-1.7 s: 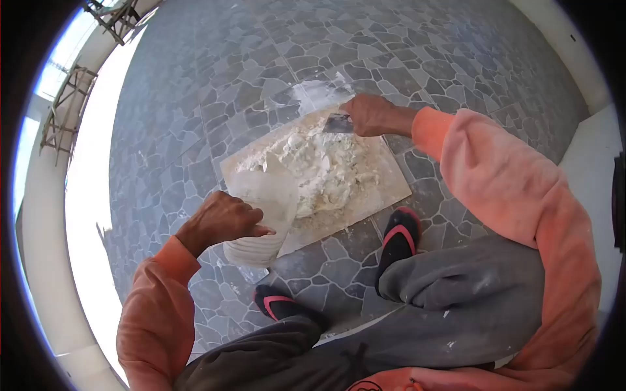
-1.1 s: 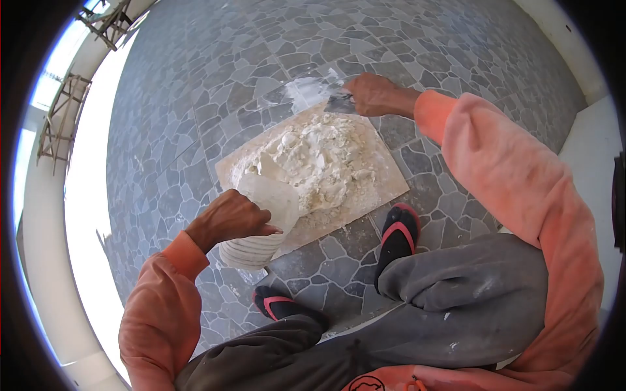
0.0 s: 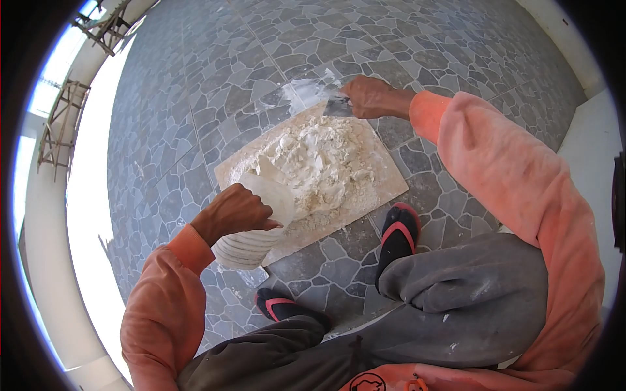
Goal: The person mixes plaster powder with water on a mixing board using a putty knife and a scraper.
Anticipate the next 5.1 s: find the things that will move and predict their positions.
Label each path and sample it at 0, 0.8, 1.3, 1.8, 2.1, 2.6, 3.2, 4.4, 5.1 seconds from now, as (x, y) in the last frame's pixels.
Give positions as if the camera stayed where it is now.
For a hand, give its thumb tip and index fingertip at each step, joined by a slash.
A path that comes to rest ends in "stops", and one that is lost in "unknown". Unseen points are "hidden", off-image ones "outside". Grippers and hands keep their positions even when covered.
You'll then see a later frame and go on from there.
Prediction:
translucent ribbed plastic jug: (252, 221) (242, 222) stops
left hand: (278, 228)/(252, 217) (262, 226)/(239, 218) (256, 224)/(231, 220) (259, 227)/(237, 220) (262, 227)/(238, 219) stops

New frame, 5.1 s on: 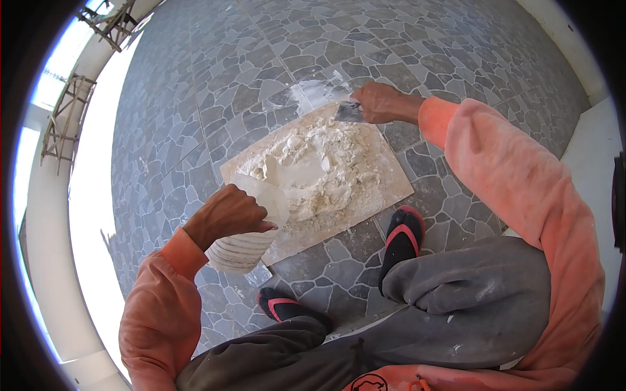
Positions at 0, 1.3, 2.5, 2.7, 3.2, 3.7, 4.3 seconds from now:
translucent ribbed plastic jug: (246, 224) (245, 224) (244, 223) (241, 222) (194, 201) (163, 222) (167, 238)
blue steel putty knife: (349, 112) (349, 113) (350, 113) (351, 114) (381, 101) (373, 111) (338, 116)
left hand: (272, 229)/(245, 220) (272, 229)/(245, 220) (270, 229)/(243, 218) (266, 230)/(240, 217) (187, 209)/(172, 211) (155, 231)/(151, 236) (162, 256)/(155, 255)
right hand: (366, 110)/(360, 103) (366, 112)/(361, 104) (368, 111)/(361, 105) (368, 112)/(361, 106) (384, 88)/(379, 87) (378, 100)/(373, 99) (332, 111)/(327, 114)

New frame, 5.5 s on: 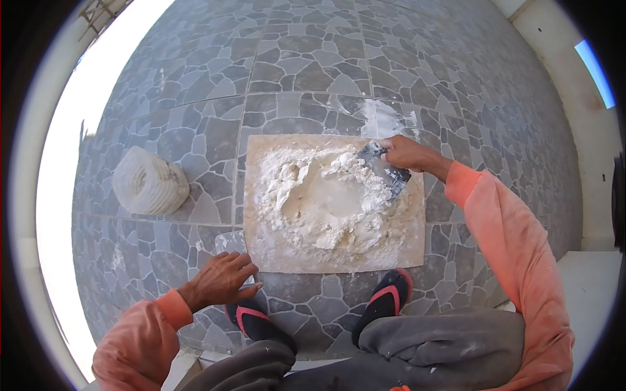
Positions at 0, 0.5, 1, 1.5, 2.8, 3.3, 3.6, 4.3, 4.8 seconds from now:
blue steel putty knife: (385, 169) (367, 176) (368, 184) (421, 255) (378, 229) (373, 211) (378, 213) (356, 120) (274, 132)
gray metal scraper: (233, 246) (233, 246) (233, 246) (234, 256) (251, 234) (364, 224) (367, 226) (327, 203) (292, 246)
left hand: (258, 286)/(252, 273) (253, 285)/(248, 273) (238, 263)/(210, 254) (244, 265)/(214, 256) (243, 244)/(242, 239) (359, 237)/(349, 229) (358, 229)/(352, 221) (312, 220)/(312, 208) (273, 259)/(278, 243)
right hand: (385, 159)/(375, 155) (367, 166)/(362, 158) (376, 173)/(377, 164) (433, 254)/(432, 246) (390, 228)/(390, 215) (368, 221)/(366, 216) (372, 225)/(369, 218) (364, 112)/(353, 109) (270, 120)/(260, 123)

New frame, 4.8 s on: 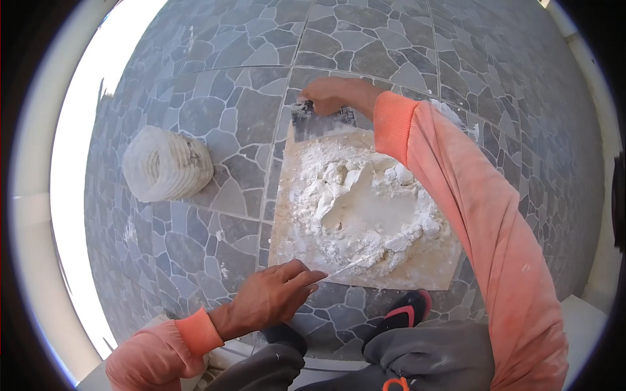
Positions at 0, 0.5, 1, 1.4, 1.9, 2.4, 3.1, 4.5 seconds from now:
blue steel putty knife: (323, 120) (332, 147) (364, 148) (368, 191) (407, 203) (422, 199) (437, 140) (378, 160)
gray metal scraper: (331, 275) (319, 282) (304, 265) (306, 252) (348, 234) (404, 211) (355, 225) (314, 255)
left hand: (309, 294)/(318, 277) (298, 303)/(306, 284) (289, 283)/(286, 274) (294, 270)/(282, 263) (348, 247)/(340, 236) (404, 232)/(399, 214) (352, 234)/(345, 225) (311, 267)/(306, 249)
right hand: (320, 106)/(307, 107) (327, 141)/(305, 143) (361, 140)/(351, 140) (389, 187)/(372, 178) (420, 193)/(416, 190) (424, 194)/(421, 192) (441, 128)/(434, 119) (397, 157)/(380, 151)

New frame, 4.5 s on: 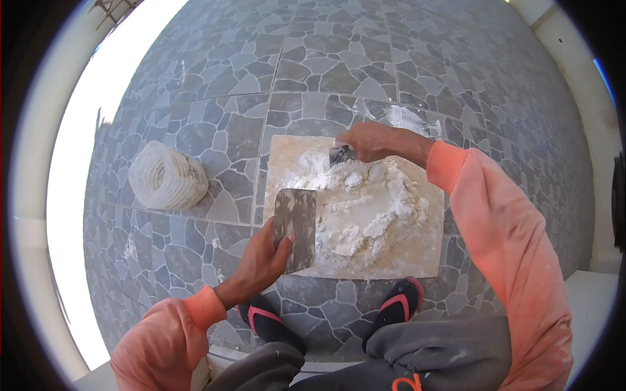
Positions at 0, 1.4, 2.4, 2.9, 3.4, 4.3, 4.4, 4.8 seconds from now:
blue steel putty knife: (344, 155) (402, 146) (371, 178) (396, 184) (396, 146) (354, 159) (355, 158) (361, 184)
gray metal scraper: (294, 229) (296, 243) (312, 229) (317, 226) (300, 222) (274, 216) (269, 212) (307, 202)
left hand: (292, 237)/(288, 226) (294, 249)/(291, 237) (311, 234)/(306, 220) (315, 232)/(310, 220) (297, 227)/(293, 215) (269, 222)/(264, 211) (262, 219)/(259, 208) (307, 209)/(298, 198)
right hand: (360, 150)/(345, 148) (406, 132)/(399, 125) (388, 178)/(379, 166) (397, 180)/(388, 173) (401, 138)/(392, 132) (352, 150)/(346, 146) (351, 149)/(345, 146) (371, 162)/(363, 165)

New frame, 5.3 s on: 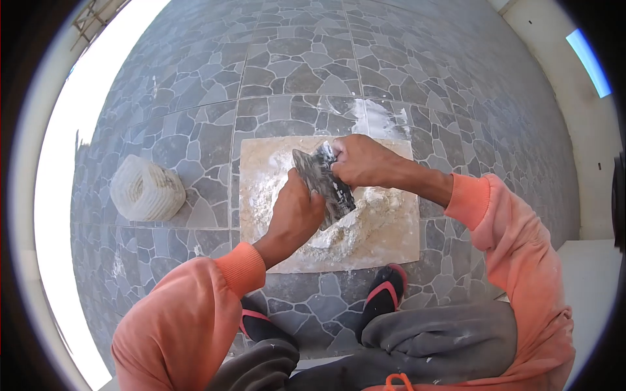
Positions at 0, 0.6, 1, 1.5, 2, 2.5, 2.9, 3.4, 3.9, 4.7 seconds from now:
blue steel putty knife: (335, 180) (416, 195) (399, 213) (396, 217) (364, 216) (355, 225) (384, 259) (363, 256) (364, 245) (346, 265)
gray metal scraper: (315, 186) (303, 188) (313, 192) (314, 203) (328, 211) (332, 208) (313, 183) (338, 216) (357, 232) (326, 191)
left hand: (316, 194)/(304, 183) (301, 191)/(296, 175) (311, 195)/(309, 180) (310, 207)/(309, 190) (323, 217)/(318, 202) (324, 222)/(322, 208) (301, 189)/(308, 171) (331, 220)/(334, 206) (347, 241)/(346, 229) (316, 199)/(321, 182)
right hand: (337, 169)/(338, 169) (425, 190)/(423, 178) (409, 211)/(407, 201) (411, 217)/(406, 207) (379, 214)/(376, 205) (370, 227)/(365, 219) (394, 266)/(394, 254) (369, 260)/(372, 246) (365, 246)/(365, 234) (355, 271)/(356, 266)

